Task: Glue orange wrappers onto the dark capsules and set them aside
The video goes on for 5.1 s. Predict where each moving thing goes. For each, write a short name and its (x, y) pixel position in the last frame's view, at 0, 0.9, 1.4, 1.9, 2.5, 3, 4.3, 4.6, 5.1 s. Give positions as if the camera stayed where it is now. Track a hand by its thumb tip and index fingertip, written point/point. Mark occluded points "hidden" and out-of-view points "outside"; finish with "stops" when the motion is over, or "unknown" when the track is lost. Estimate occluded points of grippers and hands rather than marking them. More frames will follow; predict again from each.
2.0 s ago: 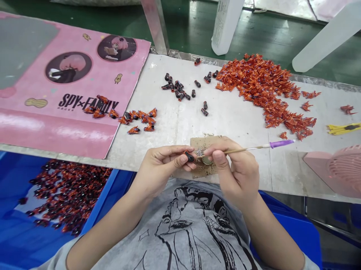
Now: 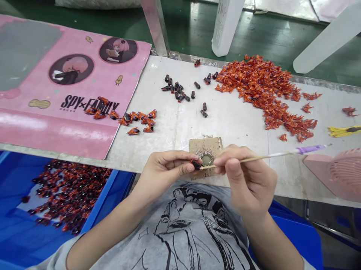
wooden glue stick with purple band: (265, 157) (257, 112) (264, 94) (278, 78) hidden hidden hidden hidden hidden
dark capsule: (196, 165) (186, 155) (201, 139) (204, 125) (252, 111) (260, 95) (293, 105) (287, 106) (254, 114)
left hand: (204, 165)/(197, 158) (181, 147)/(182, 146) (180, 134)/(194, 132) (181, 113)/(194, 118) unknown
right hand: (227, 157)/(213, 166) (252, 101)/(242, 105) (254, 98)/(251, 99) (266, 78)/(265, 83) unknown

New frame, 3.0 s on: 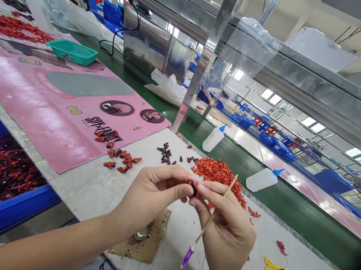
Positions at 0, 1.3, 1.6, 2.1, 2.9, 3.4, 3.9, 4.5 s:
wooden glue stick with purple band: (210, 221) (213, 213) (207, 211) (197, 208) (224, 185) (217, 203) (168, 227) (166, 229)
dark capsule: (192, 188) (200, 203) (198, 202) (187, 198) hidden hidden (133, 153) (133, 153)
orange wrapper: (196, 187) (195, 197) (196, 202) (187, 197) hidden hidden hidden hidden
dark capsule: hidden hidden hidden hidden hidden hidden (119, 180) (123, 198)
left hand: (203, 192)/(200, 185) (190, 192)/(180, 206) (187, 203)/(193, 208) (177, 195)/(183, 200) (164, 162)/(165, 164) (155, 170)/(159, 170) (124, 172)/(119, 179) (125, 197)/(125, 193)
right hand: (192, 196)/(196, 188) (191, 201)/(198, 191) (188, 213)/(190, 202) (182, 209)/(183, 190) (230, 167)/(206, 163) (225, 185)/(199, 180) (157, 214)/(148, 221) (156, 217)/(141, 230)

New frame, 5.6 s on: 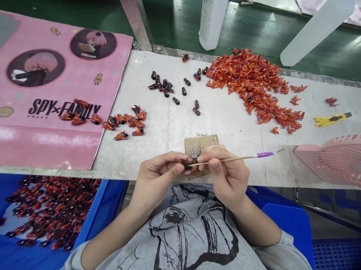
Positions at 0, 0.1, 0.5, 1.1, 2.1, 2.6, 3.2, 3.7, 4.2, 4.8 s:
wooden glue stick with purple band: (236, 158) (237, 158) (230, 156) (246, 175) (246, 172) (246, 165) (321, 158) (257, 110) (252, 165) (243, 165)
dark capsule: (187, 165) (187, 165) (186, 165) (190, 168) (192, 169) (193, 170) (193, 169) (194, 168) (198, 174) (201, 169)
orange wrapper: hidden hidden hidden hidden hidden hidden hidden hidden (221, 153) (214, 157)
left hand: (190, 165)/(186, 158) (190, 164)/(186, 158) (190, 163)/(186, 157) (194, 168)/(190, 162) (194, 169)/(194, 164) (196, 170)/(196, 165) (196, 169)/(194, 164) (197, 166)/(194, 162) (199, 169)/(204, 167) (202, 164)/(205, 161)
right hand: (211, 156)/(196, 165) (214, 157)/(198, 165) (210, 154)/(206, 166) (217, 173)/(203, 177) (218, 170)/(202, 174) (219, 167)/(205, 171) (314, 147)/(281, 140) (248, 111)/(246, 111) (227, 151)/(228, 152) (219, 159)/(213, 161)

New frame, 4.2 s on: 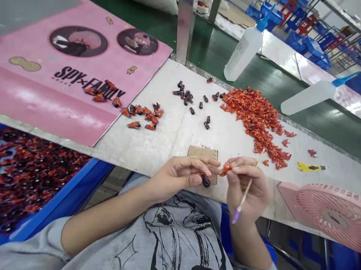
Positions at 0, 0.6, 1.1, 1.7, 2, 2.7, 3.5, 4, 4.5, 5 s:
wooden glue stick with purple band: (249, 186) (239, 184) (238, 207) (230, 205) (227, 202) (228, 207) (237, 216) (233, 194) (217, 199) (217, 208)
dark capsule: (205, 181) (205, 179) (215, 190) (204, 195) (202, 196) (210, 195) (204, 192) (191, 177) (201, 190) (198, 203)
orange wrapper: (226, 169) (216, 171) (219, 183) (206, 188) (205, 191) (212, 196) (200, 188) (186, 177) (195, 190) (192, 198)
left hand: (210, 177)/(210, 177) (210, 174)/(210, 171) (213, 183)/(219, 176) (207, 184)/(213, 190) (205, 184)/(204, 195) (206, 195)/(201, 203) (203, 180)/(183, 197) (191, 170)/(177, 188) (198, 186)/(187, 193) (194, 190)/(191, 192)
right hand: (230, 168)/(232, 170) (219, 174)/(215, 174) (217, 190)/(223, 180) (205, 188)/(204, 186) (203, 187)/(199, 190) (196, 214)/(208, 189) (229, 208)/(205, 180) (213, 189)/(210, 163) (184, 189)/(189, 191) (188, 197)/(187, 200)

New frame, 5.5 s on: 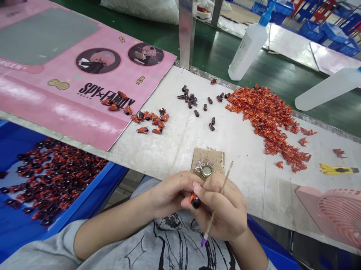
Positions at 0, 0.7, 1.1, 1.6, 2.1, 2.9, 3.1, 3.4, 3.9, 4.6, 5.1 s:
wooden glue stick with purple band: (217, 204) (258, 202) (247, 194) (238, 191) (239, 178) (259, 195) (255, 194) (256, 200) (232, 180) (248, 193) (258, 191)
dark capsule: (196, 202) hidden hidden (141, 127) stops
dark capsule: hidden hidden hidden hidden (190, 164) (203, 177) (202, 177) (202, 179) (197, 172) (198, 175) (199, 177)
left hand: (200, 188)/(186, 194) (173, 104)/(179, 102) (188, 107)/(191, 112) (193, 161)/(192, 159) (194, 166)/(195, 162) (209, 176)/(206, 168) (209, 177)/(205, 169) (209, 177)/(205, 170) (202, 172)/(199, 165) (202, 175)/(199, 168) (205, 175)/(201, 169)
right hand: (187, 195)/(186, 194) (271, 205)/(246, 160) (229, 177)/(223, 173) (217, 176)/(210, 176) (215, 170)/(209, 176) (228, 181)/(213, 182) (223, 182)/(209, 185) (221, 185)/(206, 188) (214, 173)/(207, 181) (224, 183)/(208, 185) (230, 181)/(216, 183)

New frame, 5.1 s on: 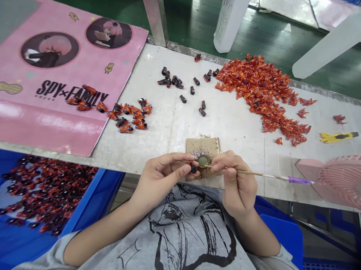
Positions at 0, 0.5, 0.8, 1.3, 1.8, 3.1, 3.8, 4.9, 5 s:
wooden glue stick with purple band: (259, 174) (250, 180) (263, 186) (256, 119) (254, 102) (228, 201) hidden (237, 220) (238, 223)
dark capsule: (193, 169) (197, 172) (196, 171) (194, 174) (188, 165) (198, 170) hidden (197, 200) (198, 205)
orange wrapper: hidden hidden hidden hidden hidden (207, 170) hidden (204, 200) (205, 205)
left hand: (199, 165)/(195, 159) (201, 170)/(198, 165) (202, 169)/(198, 164) (196, 172)/(195, 168) (192, 161)/(192, 159) (197, 167)/(206, 164) (194, 187)/(194, 199) (199, 210)/(207, 206) (198, 216)/(210, 212)
right hand: (227, 168)/(212, 172) (219, 174)/(202, 178) (239, 183)/(215, 178) (249, 106)/(246, 108) (241, 100)/(237, 99) (207, 173)/(203, 172) unknown

